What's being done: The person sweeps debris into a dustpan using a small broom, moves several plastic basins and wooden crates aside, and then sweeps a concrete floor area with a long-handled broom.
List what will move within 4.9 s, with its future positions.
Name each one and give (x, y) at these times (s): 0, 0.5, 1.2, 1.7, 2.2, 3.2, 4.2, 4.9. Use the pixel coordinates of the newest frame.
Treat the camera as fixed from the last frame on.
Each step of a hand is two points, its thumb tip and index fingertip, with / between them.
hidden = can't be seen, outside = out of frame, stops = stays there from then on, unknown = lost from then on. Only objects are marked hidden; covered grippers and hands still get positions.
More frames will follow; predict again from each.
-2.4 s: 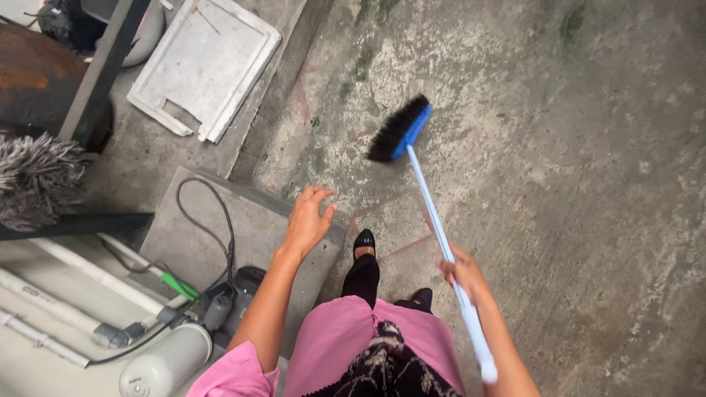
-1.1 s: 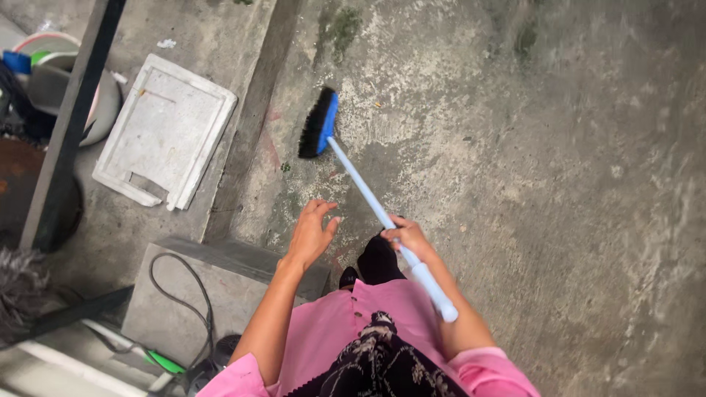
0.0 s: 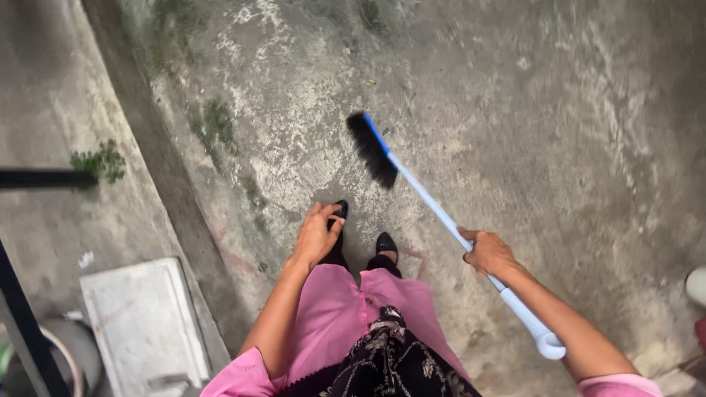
blue broom with black bristles: (434, 206) (378, 228) (424, 337) (423, 249) (454, 334) (513, 319) (546, 273) (513, 301)
left hand: (341, 222)/(339, 206) (349, 161)/(354, 148) (397, 189)/(406, 181) (404, 212)/(415, 205) (402, 207)/(411, 200) (438, 204)/(447, 196) (519, 204)/(523, 194) (496, 126)/(506, 119)
right hand: (467, 265)/(457, 238) (396, 314)/(401, 280) outside (376, 293)/(378, 278) (399, 344)/(414, 349) (467, 321)/(479, 327) (498, 292)/(515, 291) (462, 315)/(469, 319)

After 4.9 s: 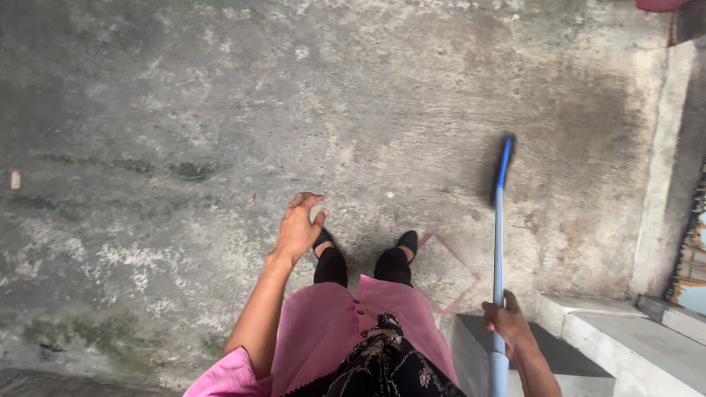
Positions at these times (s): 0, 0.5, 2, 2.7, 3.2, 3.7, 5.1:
blue broom with black bristles: (499, 245) (328, 202) (511, 67) outside (469, 22) outside outside
left hand: (324, 214)/(323, 198) (260, 210)/(258, 195) (344, 73)/(344, 60) outside outside outside outside
right hand: (483, 306)/(492, 293) (344, 245)/(341, 245) (501, 138)/(515, 120) (422, 60)/(419, 57) (445, 68)/(462, 58) (468, 41)/(472, 34) outside

